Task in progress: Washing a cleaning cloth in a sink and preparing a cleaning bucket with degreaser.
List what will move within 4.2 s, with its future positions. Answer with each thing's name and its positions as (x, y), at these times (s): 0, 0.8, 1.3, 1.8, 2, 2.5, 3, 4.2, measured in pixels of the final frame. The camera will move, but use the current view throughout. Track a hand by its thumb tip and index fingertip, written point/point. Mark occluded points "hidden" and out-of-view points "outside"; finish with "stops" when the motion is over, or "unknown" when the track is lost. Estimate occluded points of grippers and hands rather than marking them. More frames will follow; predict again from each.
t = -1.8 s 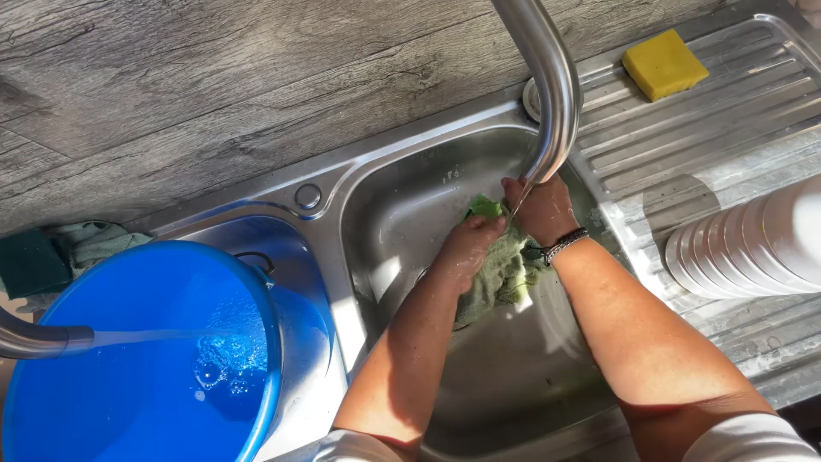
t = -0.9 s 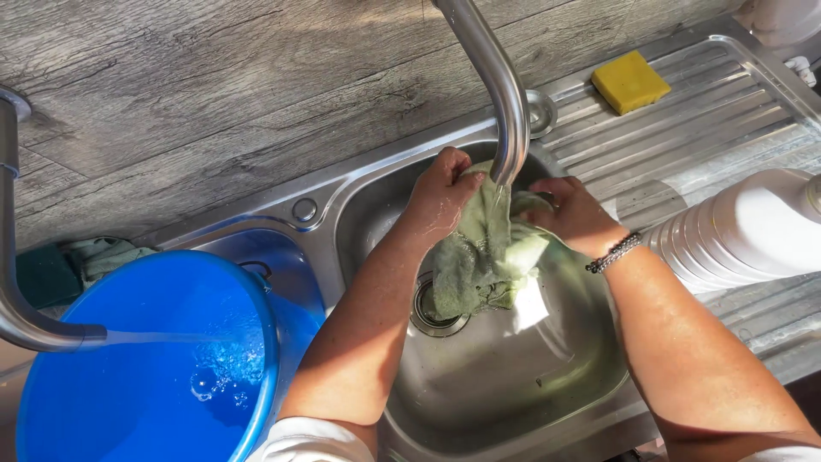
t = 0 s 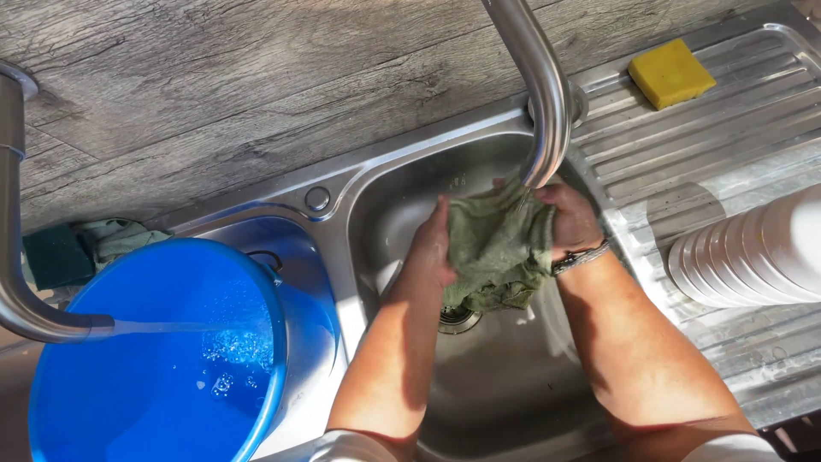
olive green cleaning cloth: (498, 237) (498, 256) (484, 244) (498, 235) (503, 218) (518, 221) (472, 237) (494, 216)
left hand: (442, 196)/(476, 205) (484, 213)/(500, 216) (483, 205)/(498, 210) (507, 216)/(510, 208) (461, 187)/(479, 196) (511, 209)/(522, 215) (220, 29)/(218, 22) unknown
right hand: (537, 193)/(510, 182) (485, 213)/(492, 212) (462, 246)/(472, 245) (502, 237)/(508, 216) (533, 218)/(525, 203) (500, 217)/(513, 219) (497, 201)/(507, 209) (515, 195)/(508, 177)

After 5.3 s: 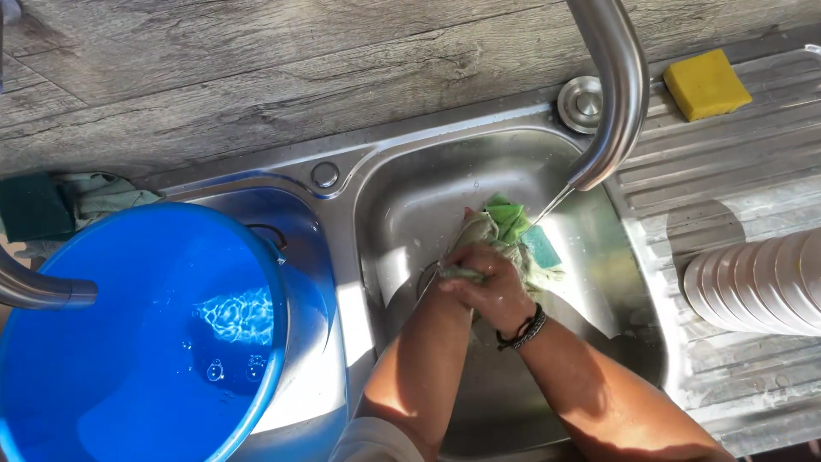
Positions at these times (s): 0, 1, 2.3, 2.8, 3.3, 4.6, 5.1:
olive green cleaning cloth: (467, 257) (510, 267) (482, 191) (511, 245) (508, 235) (499, 239) (497, 230)
left hand: (476, 213)/(505, 214) (499, 224)/(514, 234) (437, 139)/(459, 135) (505, 204)/(516, 218) (505, 210)/(514, 217) (483, 213)/(503, 206) (491, 207)/(509, 213)
right hand: (458, 276)/(460, 254) (497, 219)/(501, 224) (549, 231)/(538, 222) (501, 211)/(507, 220) (498, 211)/(513, 225) (488, 208)/(505, 215) (485, 216)/(505, 233)

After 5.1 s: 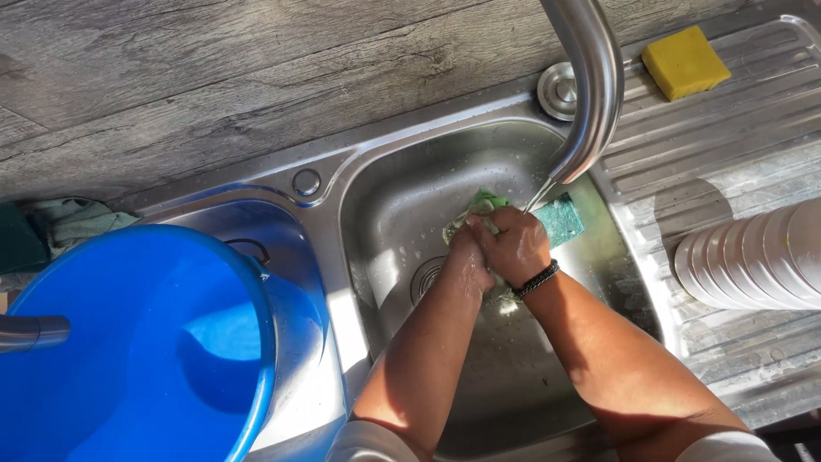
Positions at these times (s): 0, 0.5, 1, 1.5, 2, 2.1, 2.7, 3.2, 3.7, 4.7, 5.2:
olive green cleaning cloth: (488, 231) (483, 225) (469, 225) (478, 236) (473, 233) (484, 211) (505, 191) (543, 209) (525, 190) (498, 204) (501, 214)
left hand: (479, 208)/(498, 212) (439, 184)/(468, 199) (421, 192)/(454, 189) (480, 207)/(494, 209) (474, 196)/(491, 201) (475, 198)/(490, 202) (441, 214)/(427, 169) (527, 180)/(530, 151) (498, 201)/(515, 163) (476, 166)/(496, 167) (500, 171)/(507, 183)
right hand: (473, 218)/(495, 234) (522, 213)/(528, 173) (481, 245)/(472, 205) (454, 234)/(468, 230) (442, 243)/(459, 240) (458, 212)/(478, 215) (549, 141)/(541, 136) (599, 221)/(620, 214) (559, 178)/(534, 171) (515, 178)/(517, 180) (502, 189)/(511, 193)

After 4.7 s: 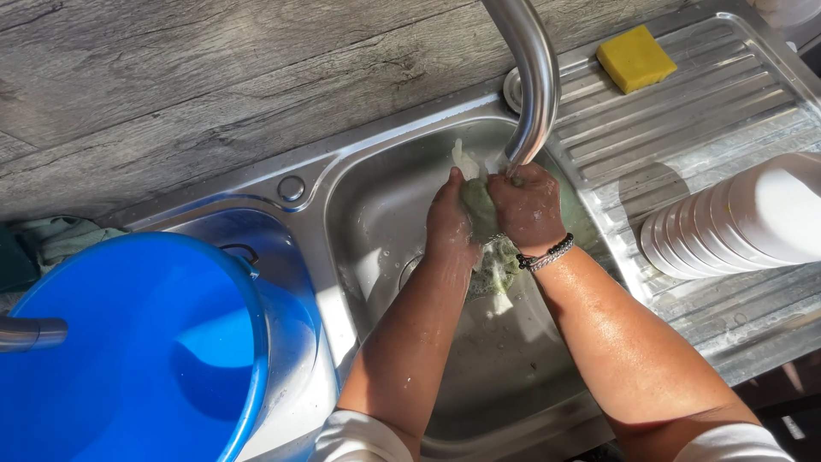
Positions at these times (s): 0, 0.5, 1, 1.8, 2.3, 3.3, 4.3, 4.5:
olive green cleaning cloth: (478, 205) (483, 215) (477, 229) (491, 205) (511, 219) (494, 228) (487, 231) (464, 207)
left hand: (455, 170)/(475, 170) (479, 173)/(486, 184) outside (455, 149)/(455, 148) (499, 202)/(492, 175) (458, 177)/(471, 183) (500, 208)/(503, 202) (450, 165)/(463, 167)
right hand: (493, 179)/(495, 181) (481, 191)/(490, 194) (474, 198)/(490, 201) (525, 158)/(517, 165) (525, 201)/(520, 192) (542, 194)/(519, 173) (496, 207)/(486, 181) (488, 241)/(480, 222)

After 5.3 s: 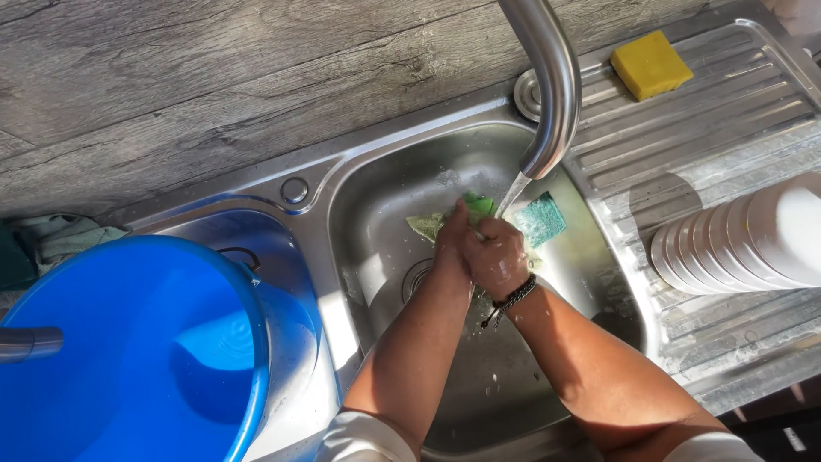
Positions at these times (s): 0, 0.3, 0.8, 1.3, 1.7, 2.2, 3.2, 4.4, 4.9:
olive green cleaning cloth: (477, 237) (489, 204) (477, 222) (477, 218) (476, 223) (536, 197) (499, 216) (478, 231) (453, 301)
left hand: (464, 203)/(484, 207) (480, 178)/(495, 183) (433, 183)/(456, 191) (472, 199)/(489, 201) (460, 219)/(448, 238) (490, 207)/(481, 189) (457, 173)/(480, 171) (472, 177)/(495, 189) (487, 297)/(490, 297)
right hand: (477, 229)/(483, 231) (529, 208)/(533, 193) (518, 216)/(503, 192) (471, 214)/(478, 225) (484, 184)/(503, 179) (574, 212)/(572, 183) (536, 184)/(490, 186) (463, 256)/(461, 257) (424, 353)/(414, 340)

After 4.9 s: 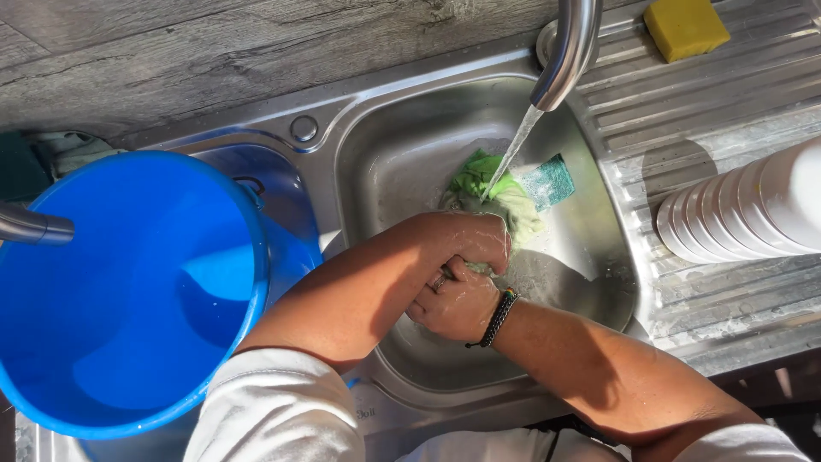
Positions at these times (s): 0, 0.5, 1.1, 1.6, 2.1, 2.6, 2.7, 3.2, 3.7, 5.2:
olive green cleaning cloth: (464, 269) (188, 227) (184, 290) stops
olive green cleaning cloth: (494, 212) (470, 227) (492, 207) (450, 207) (445, 221) (465, 215) (465, 224) (473, 191) (445, 196) (436, 207)
left hand: (500, 264)/(503, 266) (214, 180)/(141, 156) (480, 200)/(470, 193) (447, 190)/(467, 196) (464, 212)/(473, 220) (465, 194)/(485, 197) (465, 200)/(482, 202) (472, 173)/(475, 176) (434, 191)/(475, 186) (454, 194)/(476, 191)
right hand: (430, 311)/(422, 298) (511, 232)/(501, 226) (542, 151)/(536, 131) (475, 190)/(463, 192) (447, 212)/(454, 214) (459, 187)/(466, 196) (466, 194)/(474, 200) (486, 164)/(481, 156) (461, 215)/(459, 205) (436, 223)/(439, 214)

